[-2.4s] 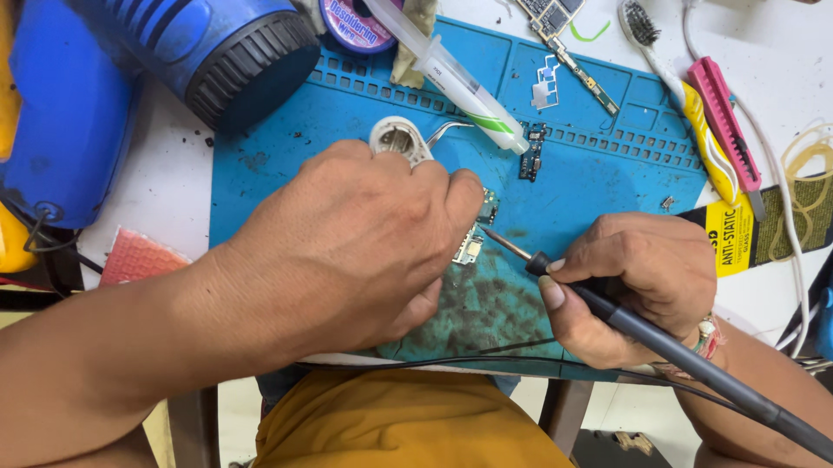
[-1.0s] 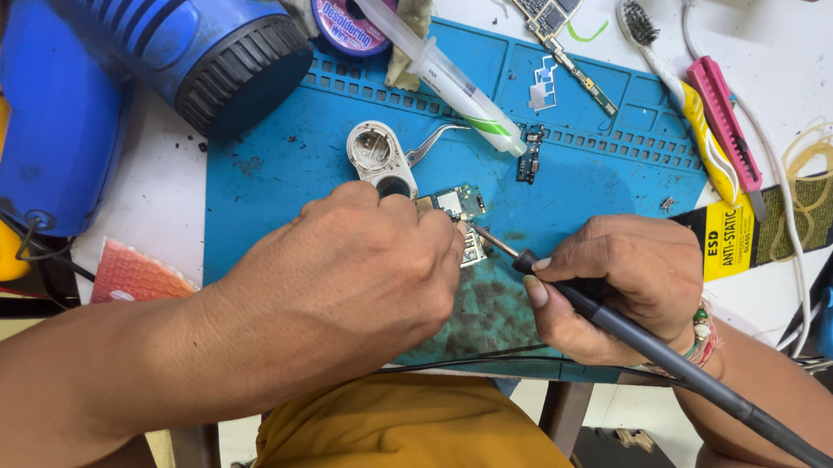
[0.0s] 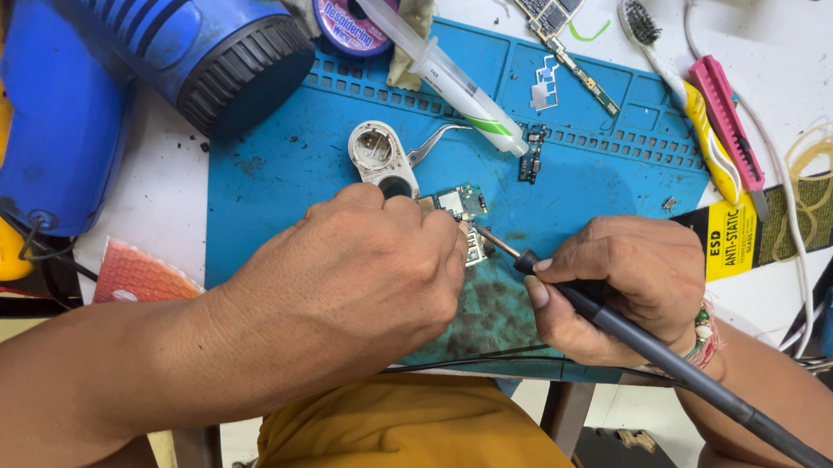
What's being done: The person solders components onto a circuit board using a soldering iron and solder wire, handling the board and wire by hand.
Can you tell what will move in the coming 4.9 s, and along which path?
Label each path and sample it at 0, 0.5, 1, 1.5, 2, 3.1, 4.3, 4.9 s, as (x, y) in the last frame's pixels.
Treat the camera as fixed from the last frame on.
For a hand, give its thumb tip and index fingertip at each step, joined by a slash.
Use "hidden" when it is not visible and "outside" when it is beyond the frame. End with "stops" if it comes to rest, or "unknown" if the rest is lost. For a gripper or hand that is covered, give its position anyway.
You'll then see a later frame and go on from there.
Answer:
soldering iron with dark grey handle: (635, 337) (633, 336) (598, 352) (600, 355) (597, 351) (599, 352) stops
right hand: (535, 274)/(555, 266) (533, 274)/(551, 266) (520, 289)/(531, 280) stops

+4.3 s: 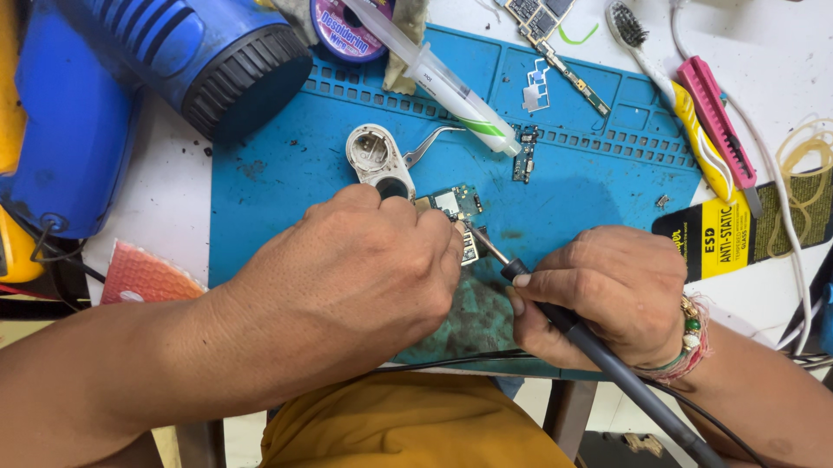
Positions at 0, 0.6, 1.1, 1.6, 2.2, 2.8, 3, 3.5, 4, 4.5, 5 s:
soldering iron with dark grey handle: (599, 352) (599, 353) (599, 354) (599, 353) (599, 353) (600, 353) (600, 353) (599, 355) (600, 355) (598, 354) (628, 336)
right hand: (519, 287)/(527, 279) (519, 291)/(528, 283) (519, 289)/(527, 282) (519, 289)/(528, 281) (520, 288)/(530, 280) (521, 291)/(530, 283) (521, 292)/(530, 284) (522, 293)/(529, 286) (523, 294)/(531, 287) (521, 295)/(527, 285) (548, 259)/(572, 255)

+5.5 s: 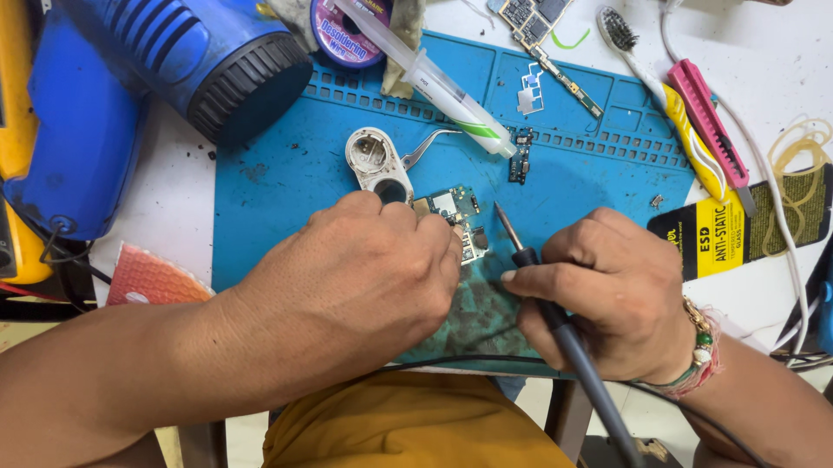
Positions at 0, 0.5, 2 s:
soldering iron with dark grey handle: (575, 354) (629, 339) (632, 334)
right hand: (529, 294)/(517, 275) (551, 261)/(566, 250) (539, 279)/(558, 273)

